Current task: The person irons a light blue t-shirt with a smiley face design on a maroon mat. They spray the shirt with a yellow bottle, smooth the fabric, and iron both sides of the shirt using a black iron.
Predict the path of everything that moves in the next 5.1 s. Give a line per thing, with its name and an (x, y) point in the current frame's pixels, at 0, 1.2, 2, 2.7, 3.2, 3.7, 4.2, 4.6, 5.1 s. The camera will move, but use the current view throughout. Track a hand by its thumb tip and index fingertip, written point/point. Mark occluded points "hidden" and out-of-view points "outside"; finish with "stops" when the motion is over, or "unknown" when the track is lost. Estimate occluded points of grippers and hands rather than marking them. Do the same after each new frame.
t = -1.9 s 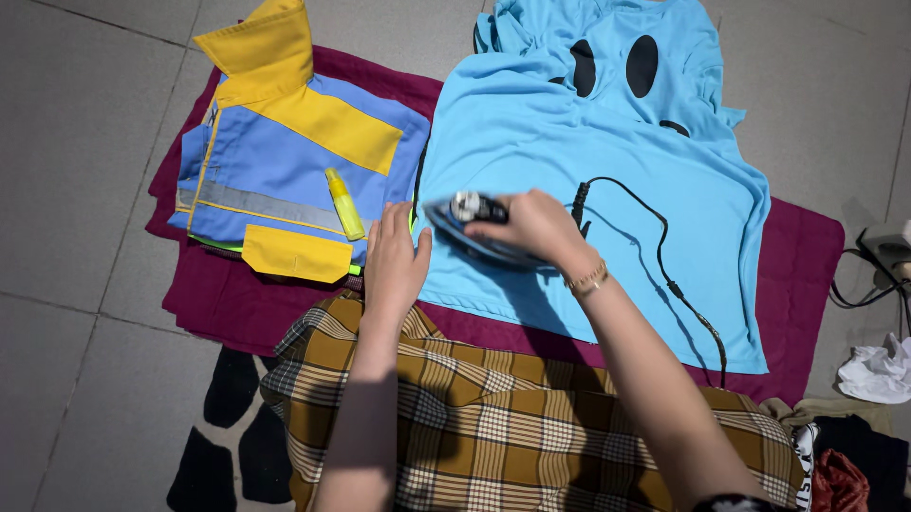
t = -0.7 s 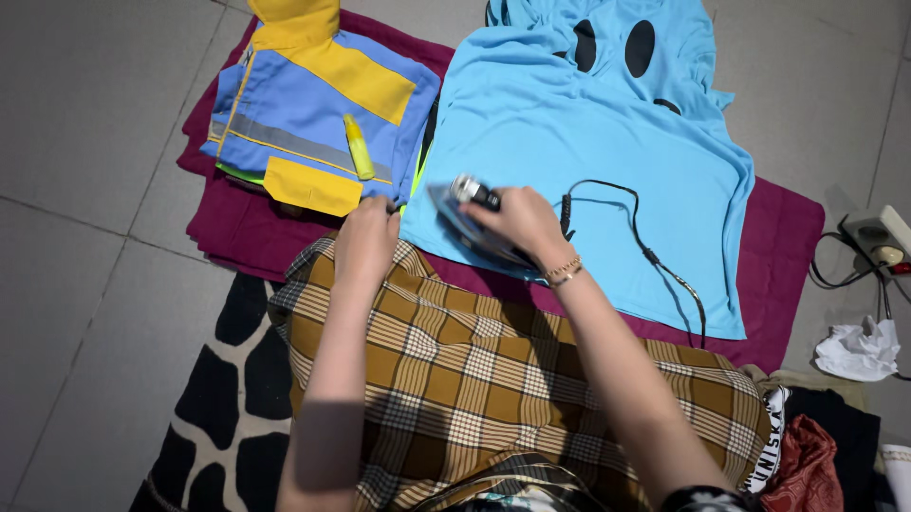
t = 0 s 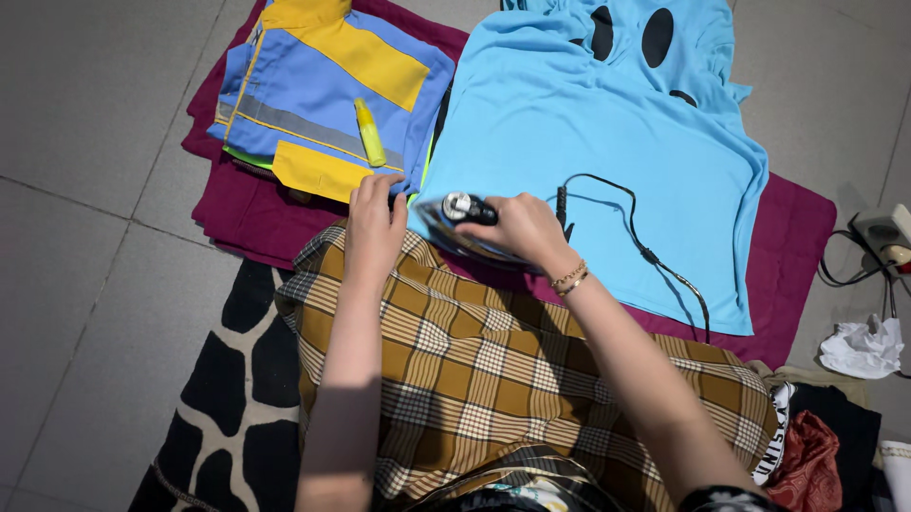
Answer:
black iron: (475, 228) (527, 185) (483, 173) (468, 196) (522, 157) (517, 199) (510, 241) (527, 213) (544, 219)
left hand: (401, 197)/(397, 179) (421, 219)/(409, 167) (425, 214)/(410, 168) (424, 210)/(410, 167) (423, 211)/(411, 172) (423, 209)/(411, 169) (422, 213)/(410, 174) (420, 216)/(408, 177) (449, 213)/(437, 171)
right hand: (457, 234)/(489, 218) (519, 154)/(546, 181) (477, 130)/(495, 160) (458, 165)/(479, 187) (511, 123)/(535, 150) (508, 174)/(534, 189) (497, 235)/(515, 235) (514, 186)/(537, 207) (535, 194)/(560, 218)

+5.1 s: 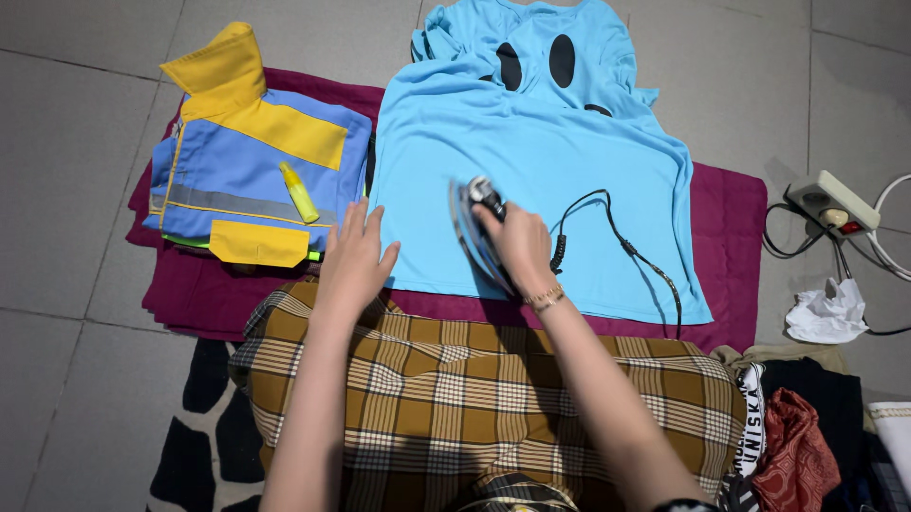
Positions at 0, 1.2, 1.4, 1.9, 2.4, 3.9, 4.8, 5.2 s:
black iron: (487, 232) (490, 204) (488, 171) (464, 175) (488, 231) (567, 259) (552, 263) (572, 263)
left hand: (395, 245)/(376, 209) (425, 251)/(403, 213) (426, 251)/(402, 212) (426, 250)/(400, 207) (426, 252)/(401, 207) (436, 270)/(406, 217) (434, 265)/(413, 219) (478, 264)/(456, 221)
right hand: (472, 211)/(502, 228) (478, 183)/(510, 200) (474, 140)/(500, 167) (450, 151)/(484, 168) (476, 217)/(503, 226) (559, 238)/(583, 260) (540, 246)/(560, 263) (565, 244)/(589, 263)

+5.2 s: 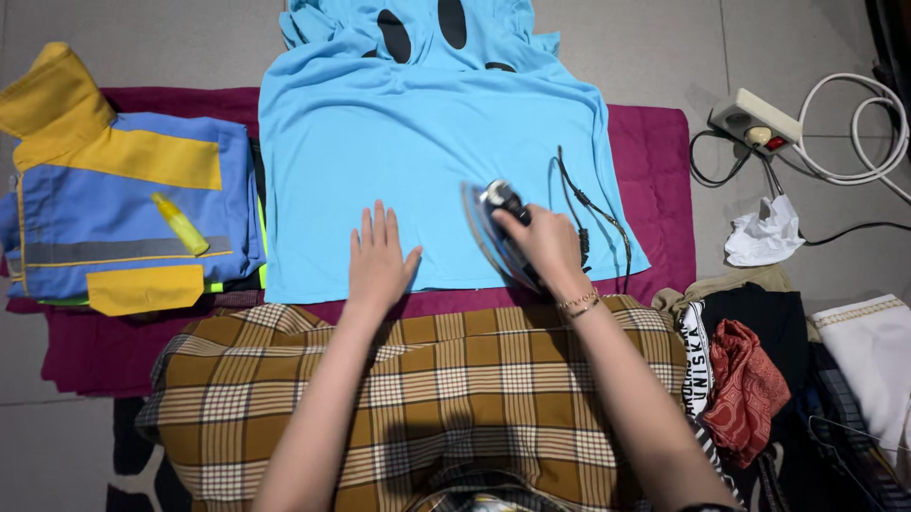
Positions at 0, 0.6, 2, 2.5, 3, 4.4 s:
black iron: (507, 233) (500, 210) (459, 179) (467, 217) (489, 166) (553, 232)
left hand: (417, 252)/(385, 212) (408, 242)/(375, 204) (409, 233)/(369, 199) (414, 235)/(381, 197) (416, 237)/(388, 199) (432, 245)/(403, 207)
right hand: (495, 216)/(524, 230) (488, 187)/(520, 205) (442, 156)/(475, 171) (456, 203)/(483, 217) (475, 134)/(501, 160) (541, 210)/(564, 228)

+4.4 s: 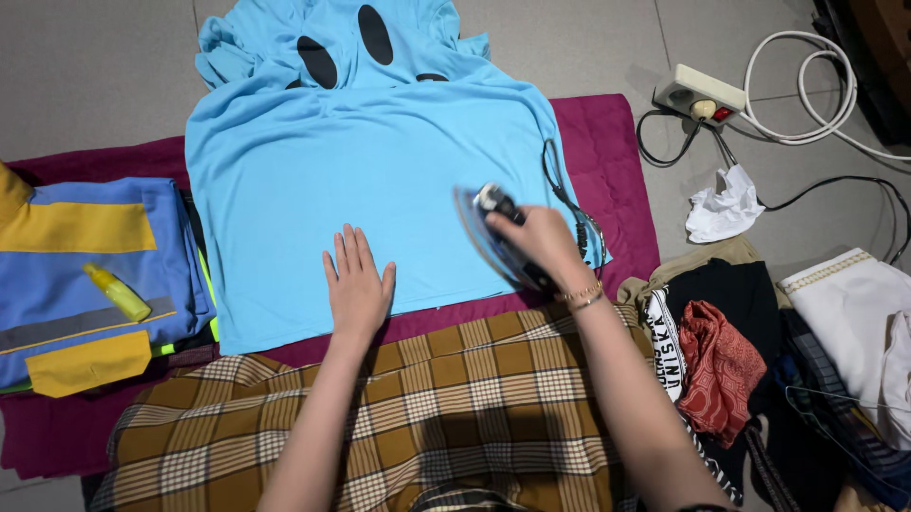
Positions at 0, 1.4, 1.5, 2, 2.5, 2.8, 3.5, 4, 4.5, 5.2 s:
black iron: (505, 236) (535, 218) (520, 231) (528, 173) (491, 149) (488, 191) (541, 192) (570, 185) (547, 202) (530, 189)
left hand: (391, 264)/(355, 232) (436, 248)/(409, 218) (441, 243)/(412, 208) (443, 242)/(415, 207) (445, 237)/(417, 205) (446, 236)/(423, 204) (467, 244)/(442, 210) (469, 251)/(450, 214) (469, 252)/(450, 215) (464, 246)/(444, 210)
right hand: (489, 216)/(517, 229) (522, 200)/(545, 212) (514, 225)/(539, 233) (516, 142)/(541, 165) (478, 122)/(508, 144) (473, 178)/(501, 189) (532, 166)/(557, 190) (562, 155)/(584, 177) (539, 186)/(564, 205) (519, 166)/(547, 188)

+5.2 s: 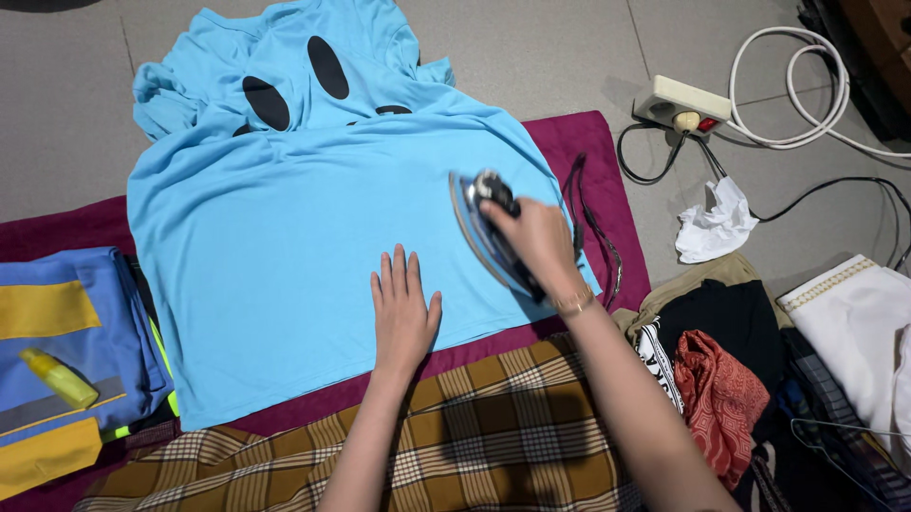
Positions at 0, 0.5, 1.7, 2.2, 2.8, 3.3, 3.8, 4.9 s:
black iron: (497, 230) (521, 256) (626, 193) (620, 174) (610, 182) (614, 203) stops
light blue smiley t-shirt: (330, 192) (330, 192) (330, 192) (330, 192) (330, 192) (330, 192) (304, 223) (321, 256)
left hand: (435, 292)/(409, 256) (445, 293)/(423, 255) (462, 298)/(443, 257) (470, 302)/(452, 260) (469, 312)/(454, 269) (465, 316)/(448, 273) (385, 333)/(354, 297) (140, 394)/(145, 388)
right hand: (483, 206)/(516, 224) (512, 233)/(538, 249) (623, 186)/(619, 205) (589, 214)/(585, 208) (567, 223)/(578, 218) (541, 269)/(567, 252) (429, 284)/(445, 272) (586, 270)/(581, 268)

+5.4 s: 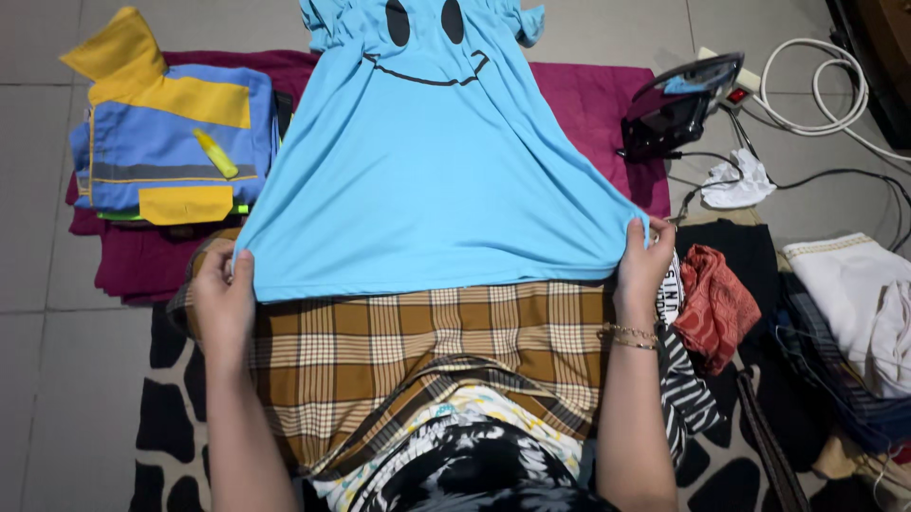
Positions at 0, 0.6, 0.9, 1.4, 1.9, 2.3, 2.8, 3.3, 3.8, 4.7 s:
light blue smiley t-shirt: (430, 142) (430, 175) (426, 179) (432, 174) (432, 174) (436, 208) (436, 171) (441, 172) (439, 165) (429, 159)
left hand: (246, 253)/(246, 252) (227, 296)/(219, 290) (252, 278)/(216, 261) (325, 259)/(293, 238) (361, 188)/(338, 177) (335, 132)/(312, 118) (293, 72)/(289, 75) (281, 38)/(284, 41) (335, 73)/(306, 39) (502, 140)/(497, 114)
right hand: (636, 217)/(644, 218) (637, 250)/(654, 248) (623, 250)/(653, 241) (566, 232)/(587, 224) (553, 155)/(557, 157) (541, 128)/(548, 133) (571, 74)/(572, 83) (569, 61)/(570, 72) (591, 96)/(596, 99) (590, 192)/(594, 204)

